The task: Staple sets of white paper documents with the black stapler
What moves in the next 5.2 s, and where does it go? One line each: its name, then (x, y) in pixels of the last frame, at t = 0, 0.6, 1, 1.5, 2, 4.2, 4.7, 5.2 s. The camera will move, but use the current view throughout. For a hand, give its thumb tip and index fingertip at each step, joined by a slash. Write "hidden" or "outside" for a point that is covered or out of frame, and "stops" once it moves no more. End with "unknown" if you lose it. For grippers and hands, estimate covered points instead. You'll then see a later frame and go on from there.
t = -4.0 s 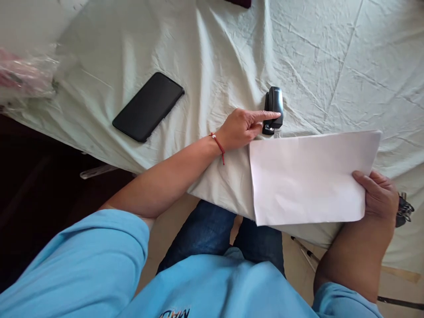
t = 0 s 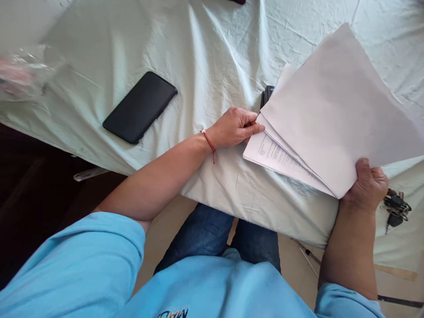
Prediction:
stack of white paper sheets: (333, 117) (338, 115) (336, 116) (329, 124) (331, 119) (338, 113) (331, 135) (334, 139)
left hand: (266, 129)/(246, 135) (260, 130)/(248, 135) (264, 126)/(247, 131) (266, 122)/(252, 128) (265, 119)/(241, 129) (275, 131)/(277, 137) (280, 155)/(274, 147) (278, 147)/(265, 139)
right hand: (359, 154)/(361, 174) (364, 156)/(363, 172) (363, 157)/(365, 177) (358, 157)/(363, 175) (363, 154)/(364, 177) (382, 177)/(379, 167) (381, 181)/(382, 161) (377, 162)/(376, 149)

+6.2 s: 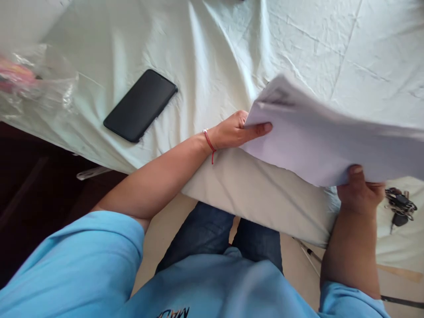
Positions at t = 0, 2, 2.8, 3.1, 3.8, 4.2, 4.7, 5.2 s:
stack of white paper sheets: (328, 141) (312, 169) (310, 169) (311, 169) (312, 169) (313, 168) (313, 179) (320, 153)
left hand: (275, 129)/(253, 136) (262, 131)/(259, 129) (255, 135)/(261, 131) (255, 128)/(261, 124) (254, 125)/(270, 105) (258, 125)/(273, 120) (257, 125)/(275, 115) (267, 86)/(262, 117)
right hand: (347, 167)/(358, 165) (353, 166)/(353, 166) (350, 166)/(354, 169) (351, 166)/(355, 168) (349, 169)/(358, 170) (353, 168)/(363, 170) (351, 171)/(356, 170) (361, 161)/(366, 173)

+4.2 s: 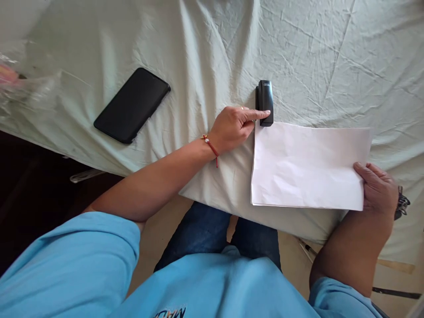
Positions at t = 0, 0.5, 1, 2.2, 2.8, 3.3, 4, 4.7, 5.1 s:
stack of white paper sheets: (309, 166) (309, 176) (316, 151) (299, 141) (299, 140) (324, 130) (318, 103) (327, 97) (330, 95)
left hand: (254, 124)/(268, 119) (253, 124)/(271, 114) (260, 84)/(257, 115) (254, 124)/(250, 129) (254, 123)/(250, 129) (263, 122)/(243, 127) (262, 126)/(239, 127) stops
right hand: (348, 165)/(358, 167) (346, 168)/(351, 167) (356, 158)/(361, 170) (348, 152)/(344, 161) (350, 152)/(346, 162) (379, 149)/(380, 165) (363, 132)/(362, 151) (368, 132)/(363, 153) (369, 134)/(364, 151)

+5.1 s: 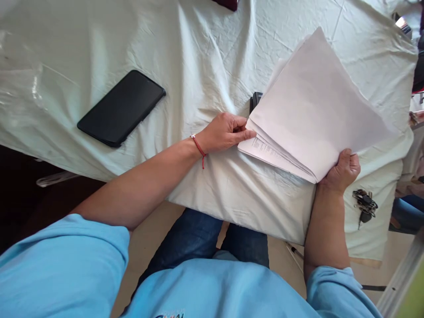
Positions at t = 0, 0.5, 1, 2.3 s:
left hand: (258, 137)/(234, 138) (263, 120)/(232, 134) (259, 122)/(232, 133) (262, 127)/(234, 132)

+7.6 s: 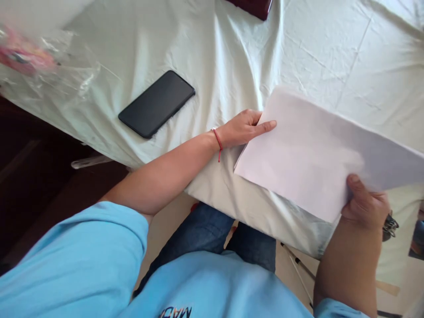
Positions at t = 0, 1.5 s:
stack of white paper sheets: (315, 155) (301, 185)
left hand: (282, 130)/(266, 137) (263, 137)/(262, 134)
right hand: (344, 174)/(359, 175) (328, 193)/(334, 194)

